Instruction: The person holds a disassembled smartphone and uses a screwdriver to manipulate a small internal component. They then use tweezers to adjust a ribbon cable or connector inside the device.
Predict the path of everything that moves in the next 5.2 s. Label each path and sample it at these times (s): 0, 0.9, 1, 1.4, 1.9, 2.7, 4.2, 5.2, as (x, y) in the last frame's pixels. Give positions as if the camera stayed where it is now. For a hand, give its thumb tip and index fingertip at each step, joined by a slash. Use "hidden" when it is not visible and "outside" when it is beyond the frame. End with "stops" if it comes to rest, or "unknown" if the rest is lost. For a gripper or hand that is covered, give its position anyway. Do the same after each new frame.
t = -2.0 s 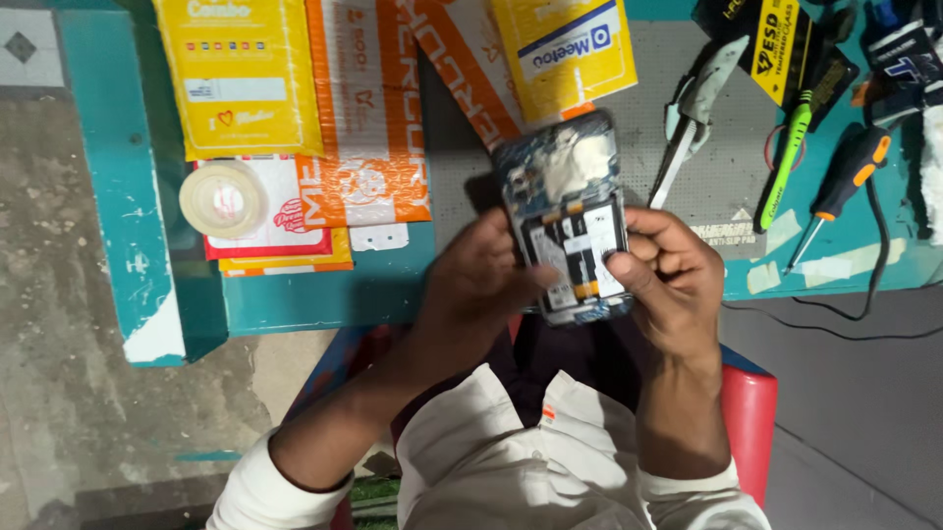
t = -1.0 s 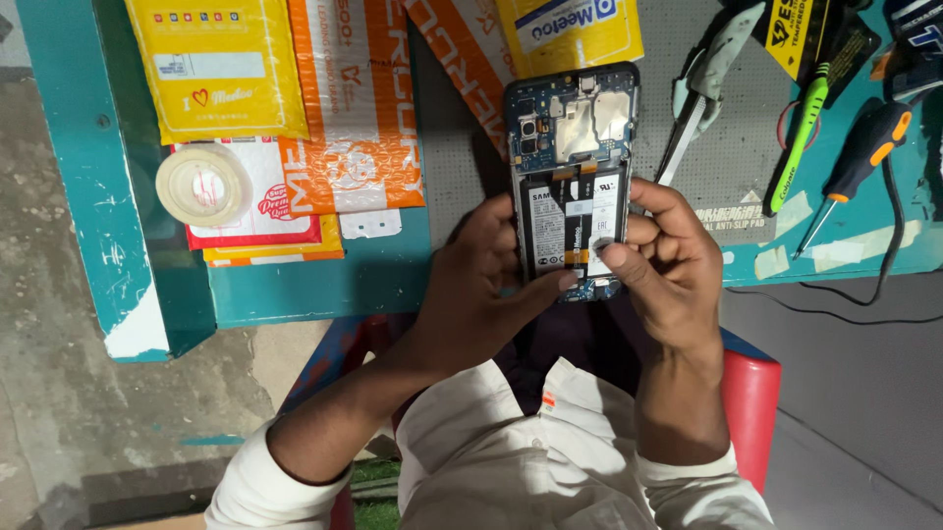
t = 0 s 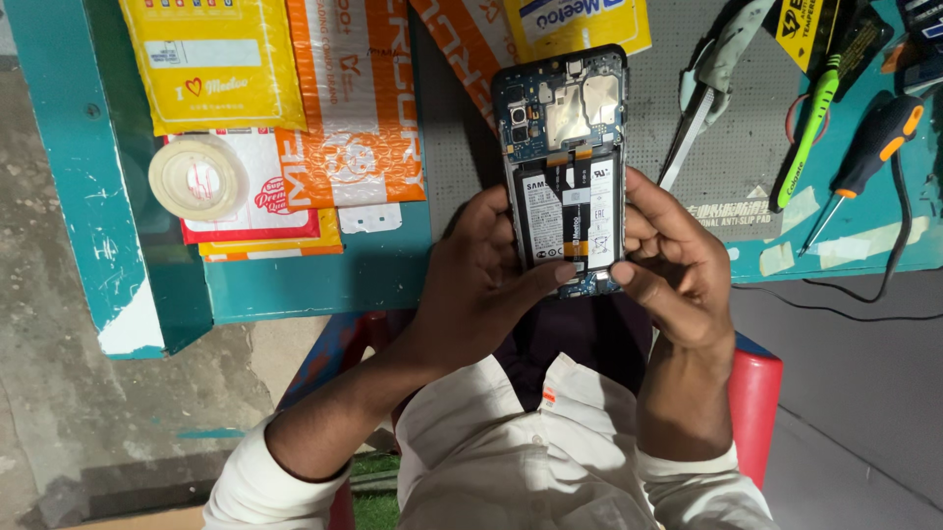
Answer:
disassembled smartphone: (564, 172) (560, 172) (559, 173) (560, 169) (563, 169) (562, 160) (558, 146) (560, 158)
left hand: (565, 269)/(545, 197) (565, 267)/(542, 195) (567, 267)/(544, 195) (566, 266)/(544, 196) (567, 263)/(541, 193) (574, 268)/(498, 145) (587, 250)/(497, 105) (578, 260)/(517, 132)
right hand: (623, 274)/(626, 171) (611, 280)/(626, 172) (610, 279)/(624, 172) (608, 279)/(622, 169) (598, 271)/(615, 162) (583, 268)/(612, 163) (585, 235)/(600, 134) (584, 251)/(600, 149)

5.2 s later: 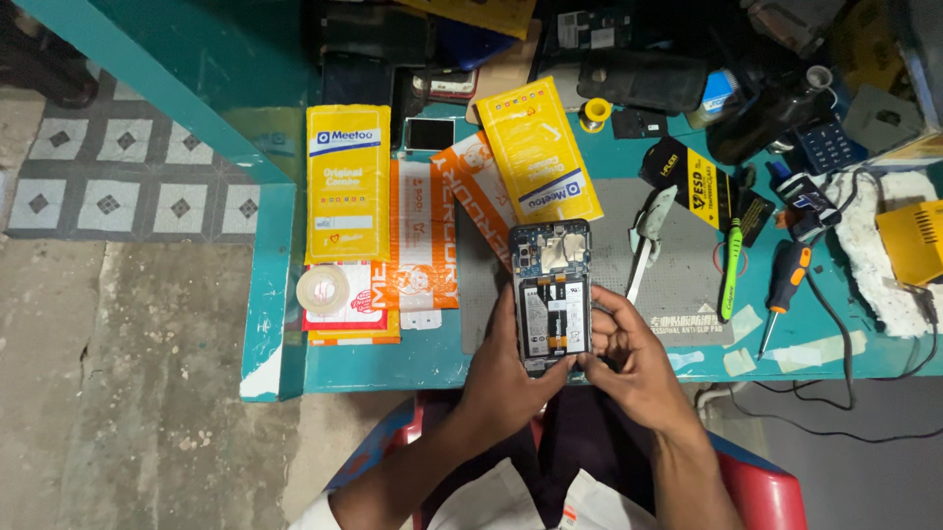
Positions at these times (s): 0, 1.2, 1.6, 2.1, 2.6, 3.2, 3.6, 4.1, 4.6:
disassembled smartphone: (553, 293) (556, 302) (555, 308) (545, 316) stops
metal tweezers with cleaning cloth: (647, 240) (647, 240) (647, 240) (647, 240) (647, 240) (647, 240) (647, 240) (650, 260) (744, 265)
left hand: (571, 362)/(521, 276) (558, 351)/(542, 317) (548, 347)/(540, 326) (540, 345)/(540, 322) (538, 335)/(537, 320) (533, 326)/(538, 307) stops
right hand: (580, 363)/(581, 288) (585, 370)/(586, 299) (582, 376)/(585, 306) (578, 386)/(577, 312) (580, 387)/(574, 310) (658, 327)/(626, 274) (678, 258)/(639, 236) (676, 268)/(653, 248) (714, 269)/(747, 249)

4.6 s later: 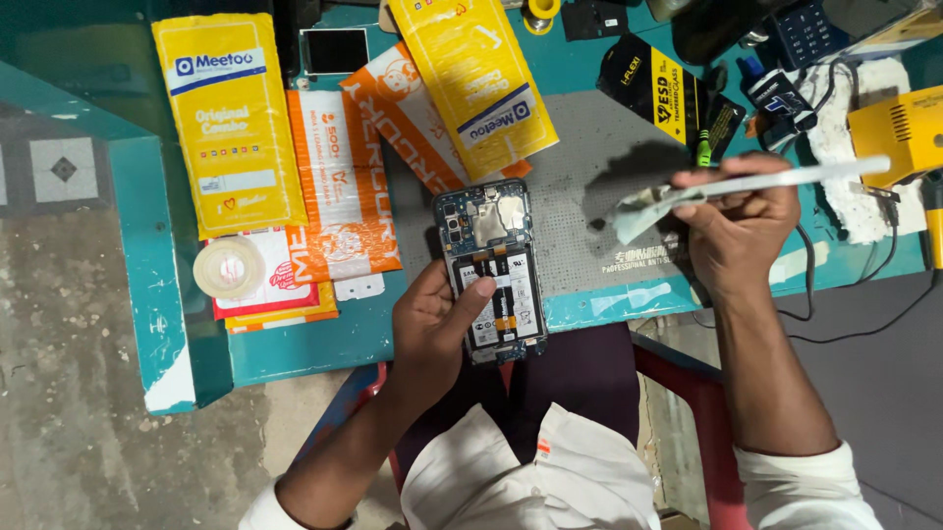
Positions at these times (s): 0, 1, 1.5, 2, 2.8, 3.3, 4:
disassembled smartphone: (492, 269) (473, 283) (482, 311) (481, 310) (478, 310) (489, 323) (490, 326)
metal tweezers with cleaning cloth: (722, 188) (641, 256) (593, 340) (570, 379) (567, 385) (583, 392) (574, 365)
left hand: (487, 284)/(494, 261) (484, 289)/(483, 249) (484, 319)/(497, 282) (483, 315)/(489, 285) (483, 312)/(491, 282) (490, 325)/(498, 288) (492, 332)/(505, 292)
right hand: (687, 195)/(725, 167) (647, 261)/(665, 251) (558, 317)/(572, 309) (545, 336)/(538, 328) (535, 331)/(536, 318) (540, 333)/(550, 324) (543, 329)/(538, 310)

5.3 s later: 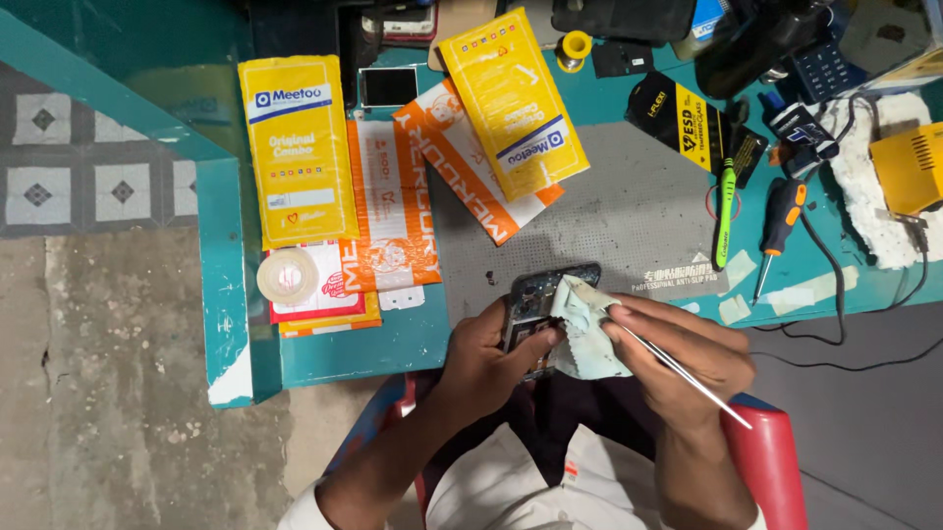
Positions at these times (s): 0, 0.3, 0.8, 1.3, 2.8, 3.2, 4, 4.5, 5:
disassembled smartphone: (542, 317) (542, 315) (537, 317) (543, 318) (428, 287) (434, 288) (487, 283) (519, 261) (522, 231)
metal tweezers with cleaning cloth: (634, 342) (632, 343) (623, 357) (657, 339) (627, 171) stops
tiny black phone component: (491, 275) (491, 275) (491, 275) (491, 275) (491, 275) (491, 275) (583, 270) (590, 272) (596, 280)
left hand: (553, 338)/(548, 315) (551, 338)/(547, 323) (547, 342)/(545, 334) (554, 349)/(551, 335) (414, 287)/(430, 247) (424, 291)/(430, 250) (487, 275)/(480, 241) (539, 250)/(523, 208) (552, 272)/(554, 249)
right hand: (609, 323)/(625, 303) (604, 323)/(625, 304) (594, 336)/(596, 306) (620, 331)/(623, 301) (610, 341)/(612, 304) (515, 303)/(509, 275) (591, 275)/(594, 262) (596, 279)/(598, 264) (612, 282)/(608, 272)

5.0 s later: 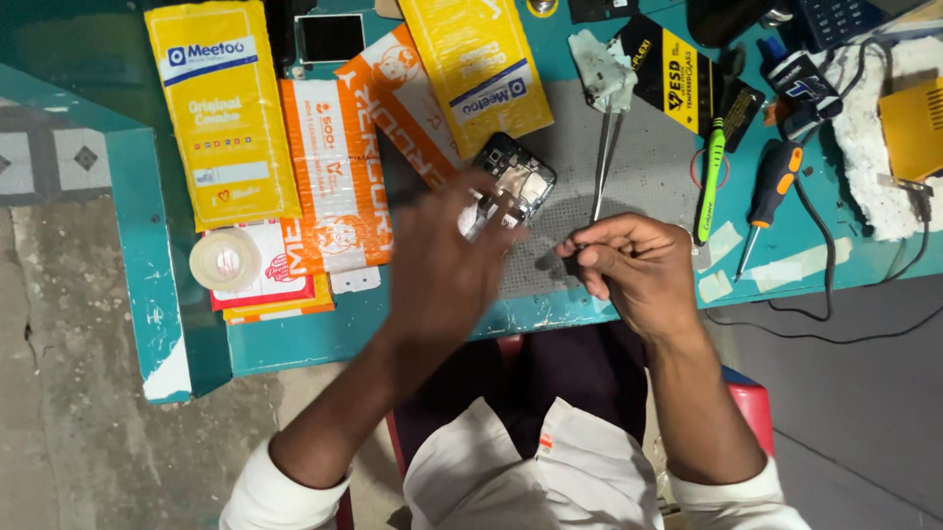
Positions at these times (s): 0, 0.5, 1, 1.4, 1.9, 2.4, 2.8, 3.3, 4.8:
green-handled brush: (712, 172) (712, 172) (712, 172) (712, 172) (712, 172) (726, 120) (669, 214) (598, 236) (578, 228)
tiny black phone component: (569, 249) (568, 267) (563, 255) (561, 265) (565, 264) (552, 249) (529, 223) (529, 231) (522, 224)
left hand: (517, 242)/(517, 217) (558, 280)/(552, 259) (551, 278)/(560, 261) (556, 284)/(555, 264) (549, 271)/(553, 264) (542, 260)/(541, 247) (520, 237)/(518, 214) (521, 246)/(505, 207) (508, 234)/(481, 228)
right hand: (587, 250)/(583, 239) (584, 272)/(586, 261) (576, 274)/(576, 274) (575, 269)/(574, 271) (570, 265)/(569, 260) (710, 132)/(734, 105) (678, 225)/(668, 185) (613, 247)/(577, 219) (605, 258)/(562, 225)

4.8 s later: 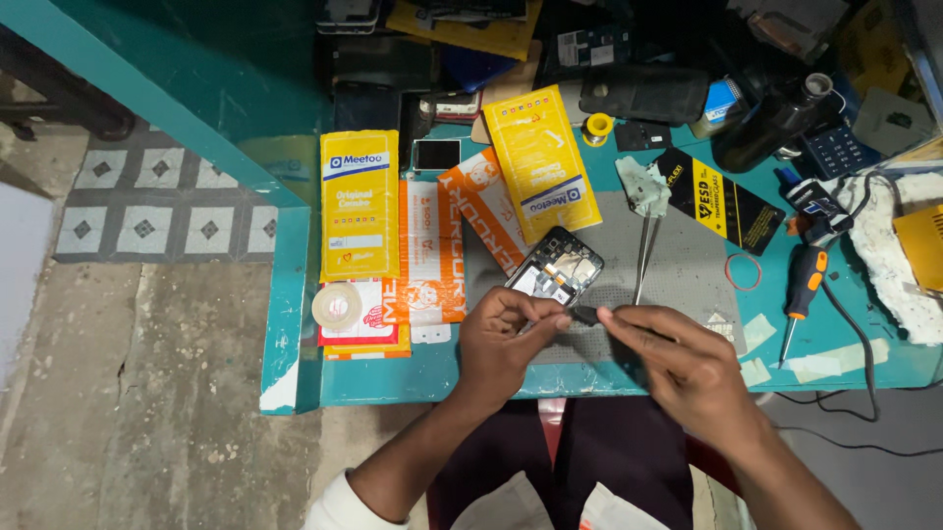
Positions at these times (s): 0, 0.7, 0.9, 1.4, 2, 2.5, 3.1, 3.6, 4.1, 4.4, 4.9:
green-handled brush: (616, 319) (629, 323) (620, 323) (613, 325) (594, 346) (652, 382) (659, 401) (664, 402) (639, 356) (655, 371) (684, 363)
tiny black phone component: (569, 312) (575, 315) (575, 316) (571, 314) (561, 306) (598, 362) (599, 371) (599, 380) (578, 352) (574, 350) (584, 369)
left hand: (557, 321)/(534, 314) (559, 322)/(533, 319) (562, 326)/(535, 320) (555, 321)/(528, 318) (546, 312)/(519, 309) (585, 372)/(589, 356) (589, 382)/(595, 363) (588, 388)/(592, 375) (568, 363)/(573, 358) (560, 359)/(569, 349) (573, 377)/(577, 365)
right hand: (640, 346)/(602, 313) (660, 347)/(620, 316) (650, 350)/(615, 317) (629, 345)/(609, 319) (616, 362)/(594, 342) (612, 376)/(609, 355) (613, 387)/(614, 368) (611, 394)/(614, 378) (634, 373)/(628, 314) (626, 379)/(611, 351) (628, 383)/(617, 373)

